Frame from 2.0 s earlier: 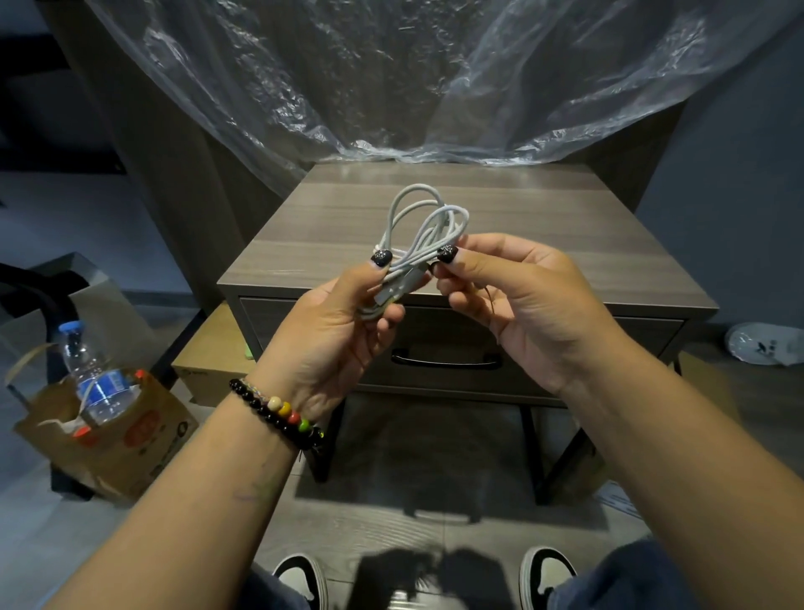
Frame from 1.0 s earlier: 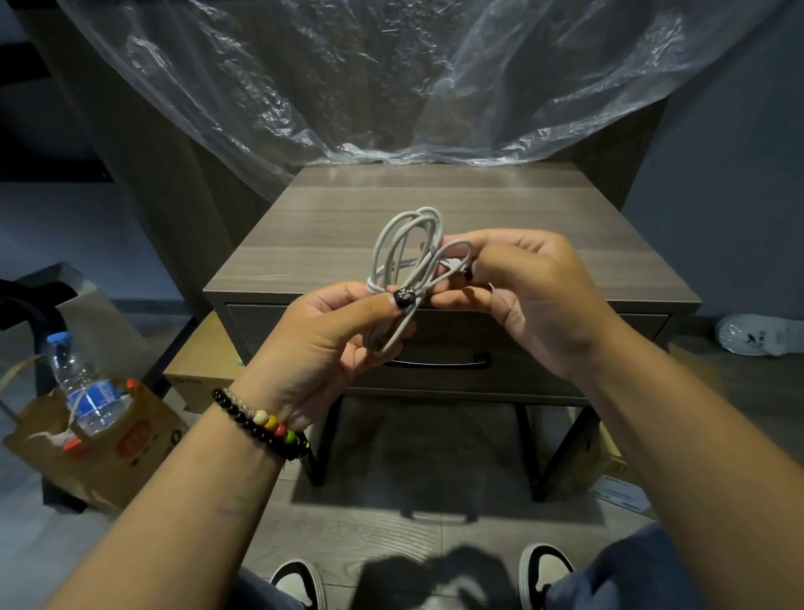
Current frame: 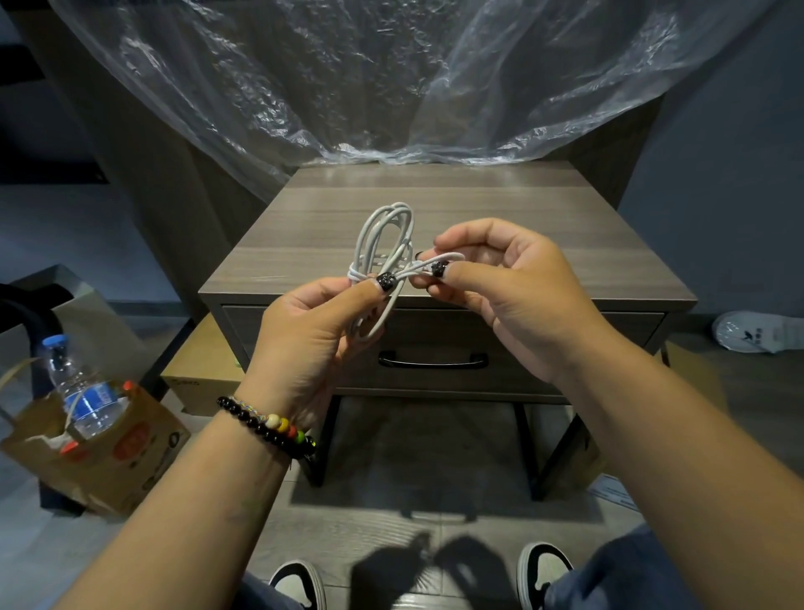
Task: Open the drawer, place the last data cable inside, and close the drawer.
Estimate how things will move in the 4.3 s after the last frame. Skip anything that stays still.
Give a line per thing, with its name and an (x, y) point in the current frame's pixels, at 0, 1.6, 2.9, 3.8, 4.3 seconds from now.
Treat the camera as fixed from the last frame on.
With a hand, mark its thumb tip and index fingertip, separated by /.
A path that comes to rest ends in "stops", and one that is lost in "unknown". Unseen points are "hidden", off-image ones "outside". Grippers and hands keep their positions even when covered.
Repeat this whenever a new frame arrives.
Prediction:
coiled white data cable with tie: (379, 267) (374, 259) (341, 230) (382, 271) (366, 280)
left hand: (379, 286)/(384, 285) (374, 284)/(376, 281) (318, 249)/(354, 245) (352, 261)/(376, 260) (342, 274)/(364, 274)
right hand: (436, 277)/(431, 249) (435, 246)/(413, 263) (433, 292)/(421, 295) (433, 316)/(437, 326) (418, 318)/(417, 320)

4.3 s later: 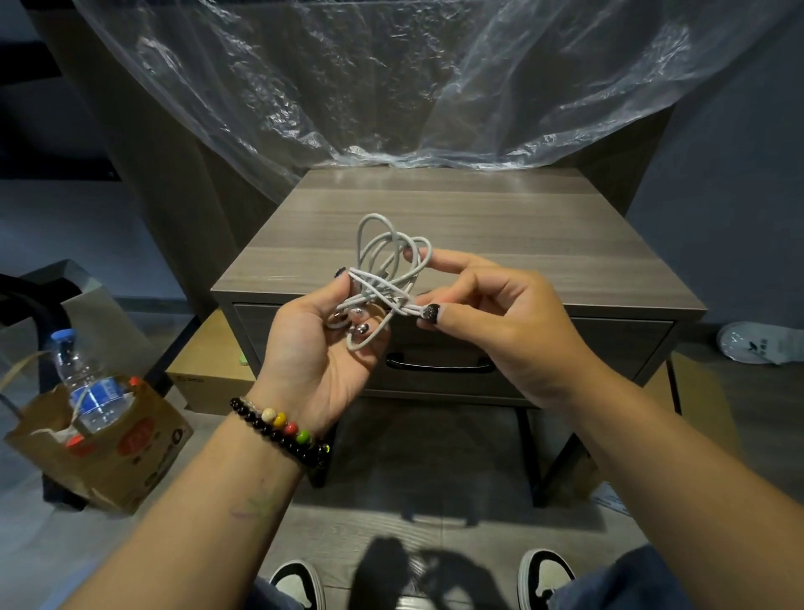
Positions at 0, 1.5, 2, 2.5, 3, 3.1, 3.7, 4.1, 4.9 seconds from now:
coiled white data cable with tie: (381, 282) (306, 265) (360, 267) (438, 397) (399, 344) (374, 309) (337, 271) (359, 261) (426, 362)
left hand: (356, 275)/(378, 276) (312, 268)/(323, 282) (374, 261)/(369, 295) (431, 346)/(425, 369) (364, 306)/(372, 306) (333, 283)/(345, 279) (315, 259)/(337, 283) (346, 245)/(350, 289) (422, 350)/(396, 359)
right hand: (432, 320)/(432, 322) (428, 328)/(429, 332) (481, 295)/(477, 299) (497, 262)/(481, 258) (435, 312)/(417, 301) (425, 322)/(411, 316) (423, 338)/(414, 342) (427, 347)/(405, 315) (471, 323)/(451, 323)

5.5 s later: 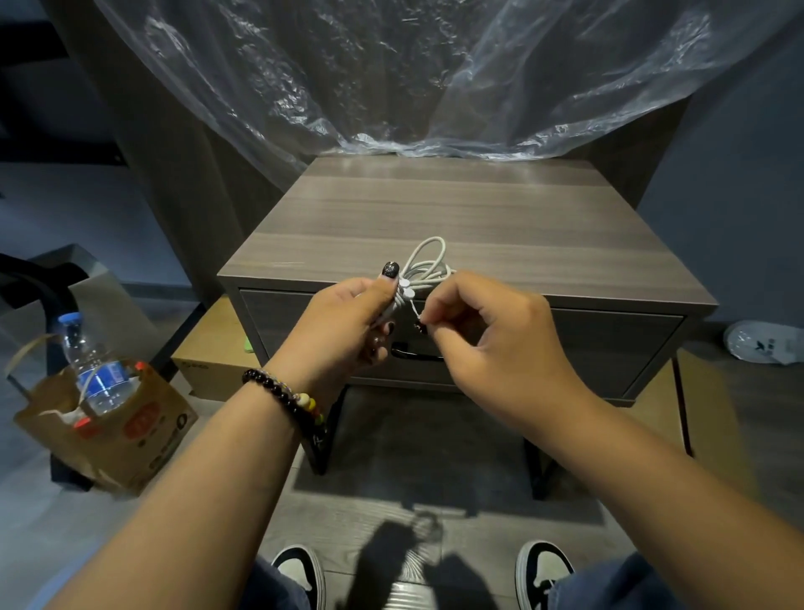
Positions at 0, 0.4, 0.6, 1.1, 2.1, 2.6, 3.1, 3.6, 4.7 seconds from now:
coiled white data cable with tie: (410, 283) (421, 285) (423, 296) (480, 266) (475, 302) (480, 321) (487, 408) (498, 467) (432, 326)
wooden drawer with black handle: (430, 345) (430, 345) (430, 345) (430, 345) (455, 377) (451, 407) (452, 500) (469, 568) (440, 516)
left hand: (396, 277)/(402, 296) (410, 270)/(427, 285) (416, 277)/(435, 304) (400, 290)/(407, 293) (430, 329)/(422, 325) (424, 357)/(395, 279) (417, 454)/(397, 381) (483, 561)/(476, 450) (406, 349)/(416, 328)
right hand: (435, 322)/(426, 320) (438, 316)/(448, 281) (440, 313)/(432, 259) (497, 278)/(497, 251) (492, 309)/(489, 289) (501, 334)/(489, 316) (509, 408)/(503, 393) (515, 454)/(508, 451) (433, 356)/(419, 333)

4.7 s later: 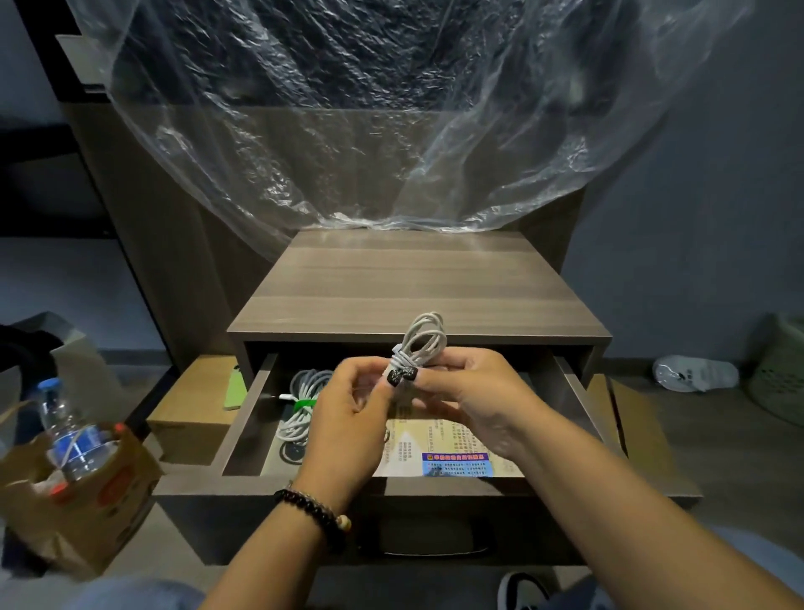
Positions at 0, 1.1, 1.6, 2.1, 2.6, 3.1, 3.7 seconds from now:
coiled white data cable with tie: (408, 357) (399, 412) (397, 407) (398, 397) hidden hidden hidden
wooden drawer with black handle: (425, 526) (425, 526) (425, 526) (425, 526) (422, 440) (421, 395) (419, 377)
left hand: (390, 376)/(397, 359) (357, 390)/(348, 375) (365, 390)/(356, 374) (351, 380)/(351, 374) (387, 361)/(375, 323) (389, 379)/(387, 327) (377, 364)/(382, 328)
right hand: (410, 380)/(399, 364) (407, 410)/(413, 416) (405, 404)/(411, 412) (424, 395)/(432, 403) (458, 384)/(465, 347) (436, 369)/(444, 318) (438, 357)/(448, 322)

